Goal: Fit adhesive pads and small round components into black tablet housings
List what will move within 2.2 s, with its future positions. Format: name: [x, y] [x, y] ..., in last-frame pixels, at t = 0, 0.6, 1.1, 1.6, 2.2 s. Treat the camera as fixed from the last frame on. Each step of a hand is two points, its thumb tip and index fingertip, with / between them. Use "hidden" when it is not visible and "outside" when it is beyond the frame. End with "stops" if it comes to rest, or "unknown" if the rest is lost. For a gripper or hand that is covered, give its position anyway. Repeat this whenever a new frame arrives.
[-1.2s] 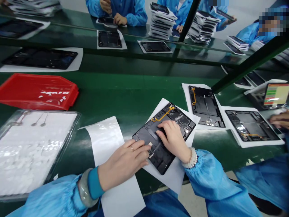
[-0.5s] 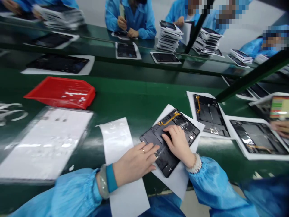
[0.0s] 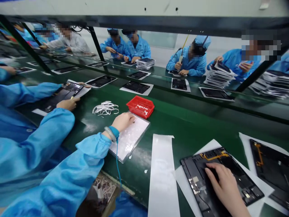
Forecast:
small round component with wire: hidden hidden [146, 151] [143, 147] [180, 175]
left hand: [135, 118]/[133, 123] [155, 148]/[155, 151] [142, 156]/[148, 153] [136, 145]/[139, 146] [180, 175]/[180, 183]
right hand: [207, 171]/[207, 168] [169, 162]/[162, 175] [146, 148]/[150, 156] [144, 150]/[144, 154] [182, 173]/[182, 178]

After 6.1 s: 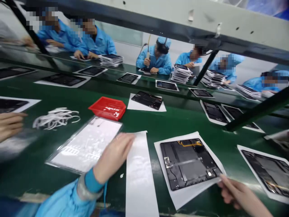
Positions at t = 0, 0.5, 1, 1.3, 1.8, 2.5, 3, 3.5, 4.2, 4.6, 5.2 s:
black tablet housing on white sheet: [190, 163] [184, 160] stops
long white adhesive backing strip: [140, 175] [141, 177] [141, 178] [143, 181] [141, 175] stops
small beige adhesive pad: hidden hidden [137, 141] [139, 142] [170, 163] [164, 167] stops
left hand: [134, 140]/[137, 138] [135, 142]/[134, 141] [135, 141]/[133, 146] [133, 139]/[131, 146] [165, 175]/[169, 178] [157, 177]/[164, 176] [156, 176]/[164, 176] [156, 179]/[164, 177] [159, 173]/[165, 175] [163, 175]/[164, 177] [164, 177]/[162, 172]
right hand: [215, 174]/[222, 188] [150, 143]/[148, 144] [140, 140]/[139, 141] [143, 140]/[142, 142] [173, 162]/[174, 166] [167, 163]/[167, 169] [167, 164]/[167, 169] [172, 158]/[171, 160] [176, 157]/[174, 157] stops

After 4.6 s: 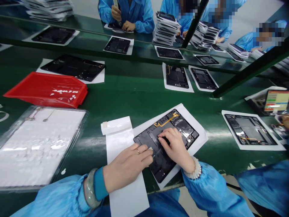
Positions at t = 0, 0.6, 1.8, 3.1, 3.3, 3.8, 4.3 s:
small round component with wire: hidden hidden [37, 107] [60, 160] [76, 160] [160, 157] [189, 141]
left hand: [146, 159]/[148, 161] [148, 161]/[145, 157] [36, 111]/[44, 115] outside/[2, 151] [39, 169]/[52, 151] [134, 170]/[136, 151] [133, 171]/[138, 158]
right hand: [161, 138]/[159, 138] [161, 138]/[159, 139] [136, 148]/[138, 148] [63, 165]/[67, 173] [80, 163]/[85, 171] [166, 152]/[166, 159] [190, 141]/[188, 145]

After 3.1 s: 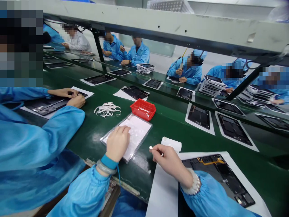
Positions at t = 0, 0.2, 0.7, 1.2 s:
small round component with wire: [151, 148] [158, 153] [213, 187] [239, 198]
left hand: [129, 133]/[133, 131] [149, 147]/[153, 141] [186, 185]/[187, 171] [170, 193]/[176, 183]
right hand: [152, 151]/[151, 158] [159, 155]/[161, 162] [219, 185]/[218, 193] [242, 201]/[239, 204]

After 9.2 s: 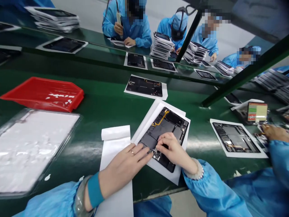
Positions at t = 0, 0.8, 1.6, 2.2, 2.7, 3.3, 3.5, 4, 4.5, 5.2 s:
small round component with wire: hidden hidden hidden hidden hidden hidden hidden [20, 114] [15, 140] [20, 160]
left hand: [144, 159]/[152, 156] [143, 159]/[151, 155] [150, 160]/[153, 160] [156, 157]/[154, 155] [156, 157]/[156, 154] [153, 165]/[148, 155] [82, 131]/[84, 134] [28, 118]/[22, 115] outside/[17, 161] [1, 181]/[19, 167]
right hand: [156, 145]/[157, 150] [157, 145]/[156, 150] [157, 145]/[158, 146] [163, 135]/[162, 135] [163, 135]/[162, 135] [163, 137]/[162, 137] [163, 138]/[163, 136] [163, 135]/[165, 135] [26, 166]/[43, 158] [28, 162]/[38, 163]

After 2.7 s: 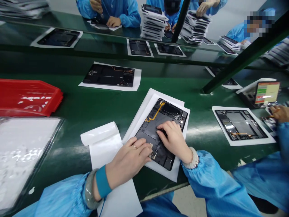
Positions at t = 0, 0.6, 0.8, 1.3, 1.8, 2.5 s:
left hand: [151, 155]/[150, 153] [148, 166]/[141, 156] [56, 139]/[62, 141] outside outside outside
right hand: [159, 131]/[158, 130] [159, 133]/[158, 133] [159, 133]/[160, 130] [159, 131]/[162, 129] outside outside

